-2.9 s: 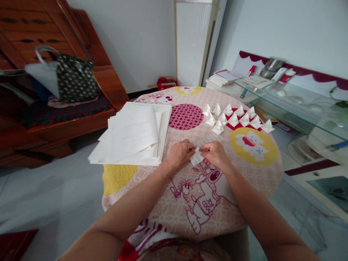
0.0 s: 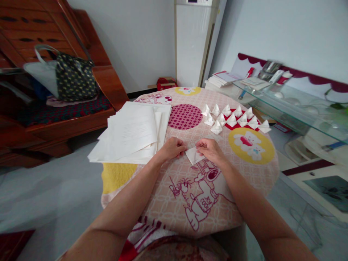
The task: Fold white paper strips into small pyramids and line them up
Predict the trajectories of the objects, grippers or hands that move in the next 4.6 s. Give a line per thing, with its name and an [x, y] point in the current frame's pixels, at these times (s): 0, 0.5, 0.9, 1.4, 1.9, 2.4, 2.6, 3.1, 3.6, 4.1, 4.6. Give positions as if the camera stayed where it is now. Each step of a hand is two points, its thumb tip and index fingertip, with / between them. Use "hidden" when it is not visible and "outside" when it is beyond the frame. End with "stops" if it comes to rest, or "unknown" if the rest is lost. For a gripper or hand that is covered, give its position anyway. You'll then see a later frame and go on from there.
small folded white paper: [195, 155] [194, 156] [193, 155] [194, 156] [193, 156] [193, 155] [193, 156] [194, 156] [198, 152] [195, 147] [193, 148]
left hand: [186, 148]/[184, 153] [186, 150]/[183, 156] [184, 147]/[187, 148] [188, 156]/[190, 152] [186, 157]/[190, 152] [184, 153]/[187, 151] [183, 152]/[187, 152] [189, 152]/[188, 149] [196, 149]/[190, 151] [193, 137]/[187, 146] [192, 138]/[184, 147]
right hand: [198, 149]/[195, 148] [198, 149]/[195, 147] [196, 154]/[193, 150] [194, 158]/[192, 153] [194, 159]/[193, 153] [194, 160]/[193, 153] [194, 160]/[193, 153] [198, 152]/[193, 150] [198, 146]/[200, 150] [199, 142]/[203, 148] [198, 144]/[199, 151]

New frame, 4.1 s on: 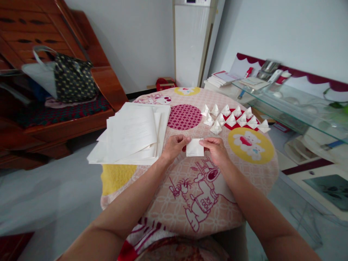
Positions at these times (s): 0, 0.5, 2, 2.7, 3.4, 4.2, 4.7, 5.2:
small folded white paper: [195, 148] [193, 148] [197, 142] [198, 142] [197, 142] [198, 138] [190, 151] [192, 153]
left hand: [193, 138]/[186, 146] [191, 139]/[184, 148] [191, 135]/[187, 149] [194, 140]/[185, 147] [188, 144]/[185, 146] [191, 143]/[189, 135] [188, 145]/[191, 146] [186, 157]/[190, 158]
right hand: [199, 142]/[203, 148] [197, 144]/[199, 151] [204, 139]/[205, 145] [202, 141]/[204, 145] [202, 140]/[205, 145] [204, 138]/[205, 145] [195, 156]/[195, 160] [193, 161]/[195, 162]

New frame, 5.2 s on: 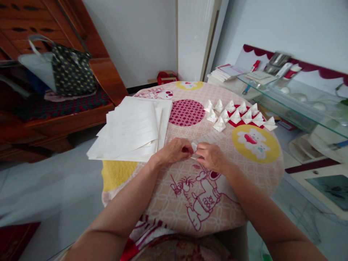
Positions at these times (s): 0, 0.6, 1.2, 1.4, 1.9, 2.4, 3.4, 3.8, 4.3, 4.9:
left hand: [188, 154]/[191, 155] [190, 154]/[192, 156] [187, 151]/[187, 152] [187, 149]/[186, 151] [191, 150]/[188, 153] [190, 146]/[186, 150] [189, 147]/[186, 148] stops
right hand: [194, 158]/[197, 159] [198, 155]/[199, 161] [200, 152]/[201, 156] [200, 153]/[200, 155] [200, 151]/[201, 154] [199, 148]/[201, 152] [202, 150]/[202, 154] [203, 150]/[202, 154] [206, 152]/[206, 155] [203, 151]/[202, 151]

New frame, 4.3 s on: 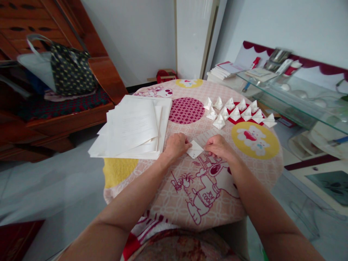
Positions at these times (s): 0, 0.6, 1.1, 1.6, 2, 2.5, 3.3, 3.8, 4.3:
left hand: [189, 144]/[186, 145] [189, 144]/[186, 145] [189, 144]/[186, 145] [190, 144]/[187, 145] [184, 144]/[181, 150] [190, 144]/[187, 141] [188, 148]/[190, 132] [179, 143]/[190, 135] [190, 146]/[192, 141]
right hand: [206, 149]/[206, 152] [203, 148]/[202, 148] [197, 148]/[199, 147] [197, 146]/[191, 146] [196, 147]/[190, 145] [195, 147]/[190, 147] [194, 147]/[190, 148] [195, 147]/[189, 146] [197, 148]/[193, 147]

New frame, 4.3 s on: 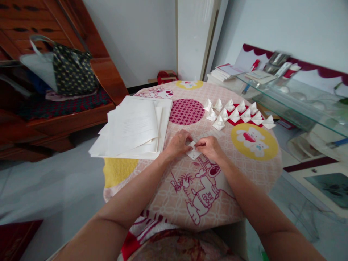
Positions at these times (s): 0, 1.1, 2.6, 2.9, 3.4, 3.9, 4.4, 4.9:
small folded white paper: [194, 151] [198, 146] [192, 136] [193, 133] [203, 149] [199, 149] stops
left hand: [190, 147]/[192, 142] [193, 130]/[194, 133] [194, 134]/[191, 137] [195, 134]/[192, 136] [204, 153]/[199, 152] [192, 154]/[196, 154] [191, 149]/[192, 151] [190, 146]/[189, 149]
right hand: [196, 149]/[193, 148] [200, 139]/[201, 141] [199, 140]/[200, 143] [199, 139]/[200, 141] [203, 140]/[200, 137] [204, 158]/[204, 155] [205, 152]/[209, 156] [204, 149]/[207, 154]

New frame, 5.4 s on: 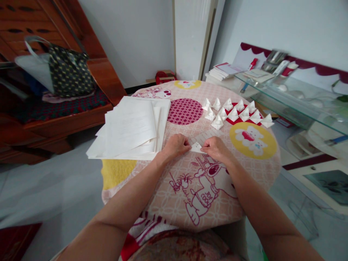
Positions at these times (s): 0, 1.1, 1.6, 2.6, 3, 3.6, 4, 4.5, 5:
small folded white paper: [197, 148] [200, 149] [201, 150] [198, 147] [196, 148] [196, 148] [197, 146] [198, 142] [199, 139]
left hand: [188, 146]/[187, 149] [193, 151]/[198, 155] [192, 149]/[198, 153] [193, 149]/[196, 147] [187, 149]/[194, 146] [184, 149]/[195, 145] [193, 148]/[195, 143] [194, 144]/[195, 143] [197, 137]/[192, 147]
right hand: [202, 149]/[204, 153] [203, 152]/[205, 151] [208, 155]/[209, 154] [200, 151]/[200, 150] [200, 151]/[200, 151] [205, 153]/[204, 151] [201, 150]/[203, 148] [201, 149]/[207, 152] [202, 143]/[203, 149]

